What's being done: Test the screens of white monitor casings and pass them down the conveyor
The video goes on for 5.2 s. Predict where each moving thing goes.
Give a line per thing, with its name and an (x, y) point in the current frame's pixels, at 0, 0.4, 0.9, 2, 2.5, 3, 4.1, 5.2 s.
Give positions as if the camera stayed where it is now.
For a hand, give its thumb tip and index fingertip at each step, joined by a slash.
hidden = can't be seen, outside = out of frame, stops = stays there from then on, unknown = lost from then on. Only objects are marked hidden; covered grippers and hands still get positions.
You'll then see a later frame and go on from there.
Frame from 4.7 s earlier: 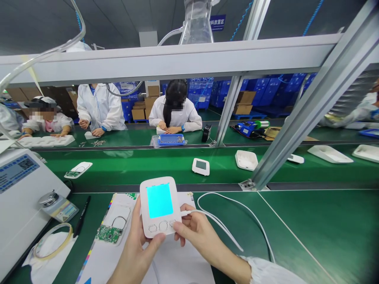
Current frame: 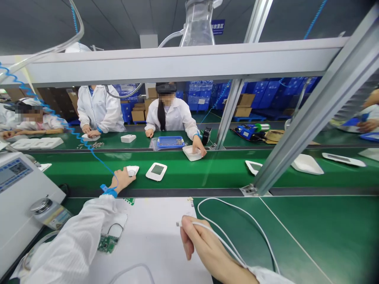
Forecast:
white monitor casing with screen: (131, 172) (150, 219) (151, 228) (159, 220) stops
white USB power cable: (217, 235) (221, 244) (220, 250) (222, 235) (221, 233) stops
left hand: (132, 164)/(133, 164) (149, 213)/(158, 205) (155, 228)/(157, 208) (161, 240)/(135, 205) (162, 240)/(142, 203) (163, 241)/(144, 204) (164, 242)/(144, 204) (163, 243)/(146, 206)
right hand: (182, 217)/(186, 249) (182, 222)/(187, 259) (178, 229)/(187, 268) (176, 231)/(177, 234) (171, 234)/(177, 233) stops

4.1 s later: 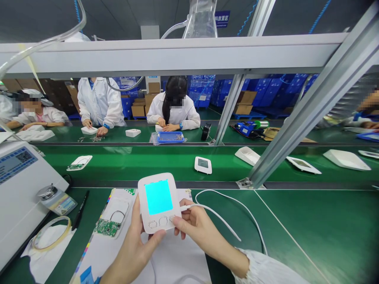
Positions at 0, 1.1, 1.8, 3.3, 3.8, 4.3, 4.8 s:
left hand: (164, 223)/(145, 192) (163, 224)/(147, 193) (163, 224)/(146, 194) (160, 217)/(147, 196) (152, 218)/(143, 194) (153, 216)/(145, 193) (152, 211)/(149, 195)
right hand: (170, 216)/(177, 217) (170, 216)/(178, 218) (169, 218)/(178, 218) (170, 216)/(173, 220) (173, 214)/(174, 220) (172, 215)/(173, 222) (178, 207)/(178, 229)

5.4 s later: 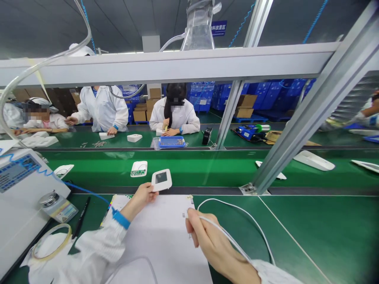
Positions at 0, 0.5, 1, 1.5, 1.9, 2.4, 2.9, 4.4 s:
white monitor casing with screen: (162, 180) (238, 173) stops
white monitor casing with screen: (139, 169) (145, 166) (155, 221) (152, 223) (153, 222) (160, 211) stops
white USB power cable: (224, 231) (219, 234) (222, 241) (219, 243) (217, 238) (220, 228) stops
left hand: (157, 183)/(158, 186) (150, 163)/(148, 162) (159, 223)/(164, 206) (159, 228)/(164, 214) (164, 226)/(168, 212) (165, 233)/(144, 200) stops
right hand: (192, 208)/(195, 236) (185, 215)/(189, 239) (182, 217)/(193, 258) (180, 222)/(190, 264) (172, 231)/(175, 237) (175, 225)/(178, 226) (172, 226)/(176, 226) (171, 226)/(176, 225)

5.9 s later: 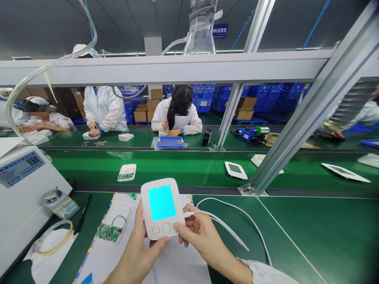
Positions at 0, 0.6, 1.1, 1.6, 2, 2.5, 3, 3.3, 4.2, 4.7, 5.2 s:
white monitor casing with screen: (163, 208) (160, 209) (161, 208) (161, 208) (162, 207) (160, 206) (128, 169) stops
white monitor casing with screen: (127, 172) (127, 172) (127, 172) (127, 172) (127, 172) (127, 172) (127, 172) (168, 169) (165, 215) stops
white USB power cable: (222, 223) (218, 228) (218, 224) (218, 223) (219, 222) (218, 223) (216, 229) (218, 231) (220, 234) (216, 233) (216, 234)
left hand: (168, 228)/(148, 198) (161, 219)/(148, 199) (162, 220)/(149, 197) (159, 221)/(148, 198) (154, 221)/(145, 197) (154, 216)/(148, 196) (144, 170)/(142, 168) (176, 169)/(169, 165) (161, 221)/(167, 206) (160, 224)/(165, 210) (161, 224)/(167, 215)
right hand: (172, 221)/(179, 223) (172, 224)/(173, 224) (174, 221)/(175, 225) (175, 220)/(176, 224) (176, 218)/(176, 224) (179, 213)/(177, 233) (183, 211)/(189, 241) (184, 214)/(190, 246) (182, 215)/(187, 247) (178, 216)/(188, 248) (179, 219)/(187, 251)

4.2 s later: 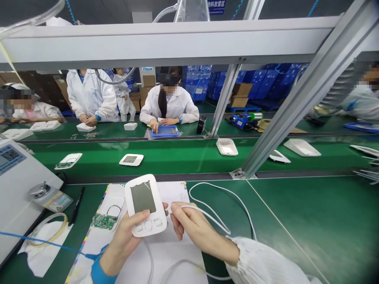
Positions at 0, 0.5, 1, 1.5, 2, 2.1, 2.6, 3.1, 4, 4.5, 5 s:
white monitor casing with screen: (146, 206) (141, 208) (145, 208) (146, 207) (145, 197) (145, 197) (146, 195) (156, 175) (156, 185) (160, 179) (157, 182)
white casing with exposed circuit board: (69, 161) (69, 161) (69, 161) (69, 161) (69, 161) (69, 161) (69, 161) (101, 161) (113, 184) (126, 211) (126, 211)
white USB power cable: (208, 217) (205, 216) (205, 217) (204, 211) (208, 205) (208, 204) (208, 203) (207, 186) (214, 195) (219, 194) (218, 193)
left hand: (151, 209)/(159, 194) (151, 212)/(157, 199) (152, 212)/(158, 203) (154, 211)/(161, 198) (156, 215)/(132, 188) (155, 216)/(132, 187) (157, 219)/(139, 186) (109, 163)/(105, 159) (145, 203)/(147, 186) (166, 201)/(149, 175) (166, 202)/(155, 181)
right hand: (172, 202)/(178, 231) (169, 203)/(178, 231) (169, 206)/(177, 235) (164, 211)/(168, 216) (168, 204)/(173, 209) (167, 205)/(171, 208) (166, 204)/(172, 206) (173, 187)/(179, 196) (174, 194)/(180, 199) (176, 193)/(181, 196) (173, 193)/(181, 196)

